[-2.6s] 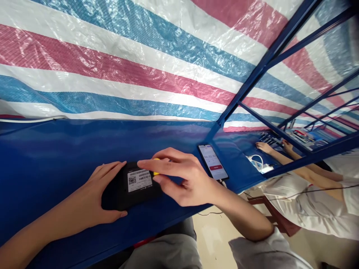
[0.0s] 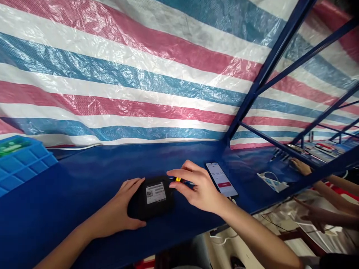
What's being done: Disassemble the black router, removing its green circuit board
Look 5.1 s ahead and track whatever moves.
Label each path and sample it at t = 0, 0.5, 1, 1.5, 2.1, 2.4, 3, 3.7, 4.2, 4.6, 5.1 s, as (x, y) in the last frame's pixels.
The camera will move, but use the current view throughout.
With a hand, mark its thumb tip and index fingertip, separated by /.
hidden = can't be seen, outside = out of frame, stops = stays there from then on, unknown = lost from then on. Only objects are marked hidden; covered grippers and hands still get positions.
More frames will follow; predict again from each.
black and yellow screwdriver: (176, 180) (175, 178) (173, 180) (173, 178) (172, 176) (170, 178) (169, 178) (169, 178) (169, 182) (169, 179) (169, 179)
right hand: (172, 183)/(165, 175) (172, 183)/(162, 167) (171, 183)/(161, 174) (169, 182)/(162, 173) (165, 181)/(160, 171) (163, 186)/(162, 176) (170, 181)/(155, 170) (173, 178)/(155, 172) (170, 180)/(156, 181) (174, 179)/(154, 172) (173, 180)/(153, 175)

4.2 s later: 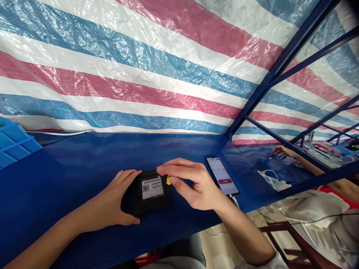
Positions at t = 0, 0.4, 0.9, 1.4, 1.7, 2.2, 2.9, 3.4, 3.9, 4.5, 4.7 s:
black and yellow screwdriver: (168, 180) (169, 177) (169, 176) (169, 177) (172, 174) (171, 176) (173, 177) (170, 177) (170, 180) (173, 156) (172, 156)
right hand: (170, 178)/(154, 178) (175, 177)/(152, 168) (174, 178)/(151, 172) (172, 179)/(154, 171) (169, 181)/(159, 168) (172, 177)/(158, 169) (176, 179)/(157, 160) (171, 181)/(154, 175) (173, 184)/(153, 173) (165, 158)/(166, 148) (164, 159)/(164, 149)

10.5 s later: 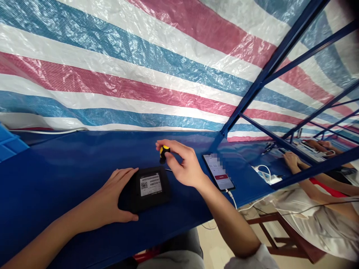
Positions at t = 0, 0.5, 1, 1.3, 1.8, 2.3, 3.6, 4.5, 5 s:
black and yellow screwdriver: (163, 154) (163, 154) (163, 153) (162, 154) (163, 154) (163, 152) (135, 176) (137, 174) (136, 172)
left hand: (135, 211)/(138, 170) (135, 210)/(138, 169) (136, 211)/(138, 169) (135, 211)/(138, 169) (135, 211)/(138, 169) (134, 215)/(138, 169) (138, 216)/(142, 170) (140, 217)/(144, 170) (140, 219)/(143, 170)
right hand: (164, 153)/(153, 145) (160, 152)/(154, 147) (160, 152)/(152, 146) (162, 152)/(150, 146) (162, 152)/(152, 147) (160, 156)/(155, 141) (126, 181)/(121, 169) (129, 179)/(119, 172) (133, 179)/(118, 173)

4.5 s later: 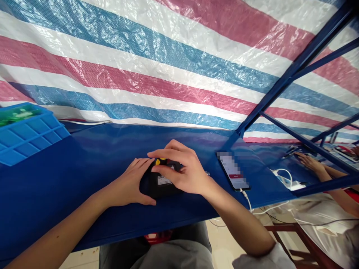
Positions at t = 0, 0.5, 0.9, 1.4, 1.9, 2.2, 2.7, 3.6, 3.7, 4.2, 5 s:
black and yellow screwdriver: (160, 162) (161, 160) (159, 163) (156, 163) (162, 164) (158, 164) (158, 164) (153, 168) (154, 166) (159, 163) (157, 163)
right hand: (154, 166)/(146, 158) (158, 166)/(146, 159) (159, 167)/(142, 160) (161, 164)/(140, 157) (152, 167)/(145, 158) (158, 166)/(140, 161) (155, 166)/(140, 160) (158, 168)/(135, 159) (151, 167)/(140, 158) (150, 168)/(147, 159) (153, 167)/(140, 162)

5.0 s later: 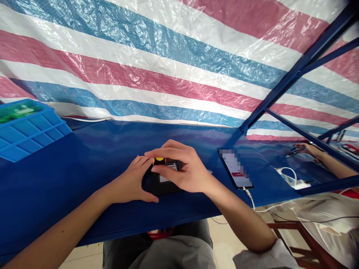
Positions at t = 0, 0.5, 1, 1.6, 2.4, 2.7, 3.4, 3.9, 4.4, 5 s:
black and yellow screwdriver: (159, 161) (165, 157) (165, 159) (160, 157) (159, 164) (166, 160) (158, 161) (200, 138) (189, 147) (191, 147)
right hand: (155, 164)/(141, 159) (153, 160)/(146, 152) (151, 161)/(148, 156) (158, 162)/(141, 151) (162, 165)/(137, 157) (151, 161)/(149, 155) (159, 165)/(139, 149) (196, 139)/(202, 137) (190, 150)/(192, 149) (207, 167)/(205, 169)

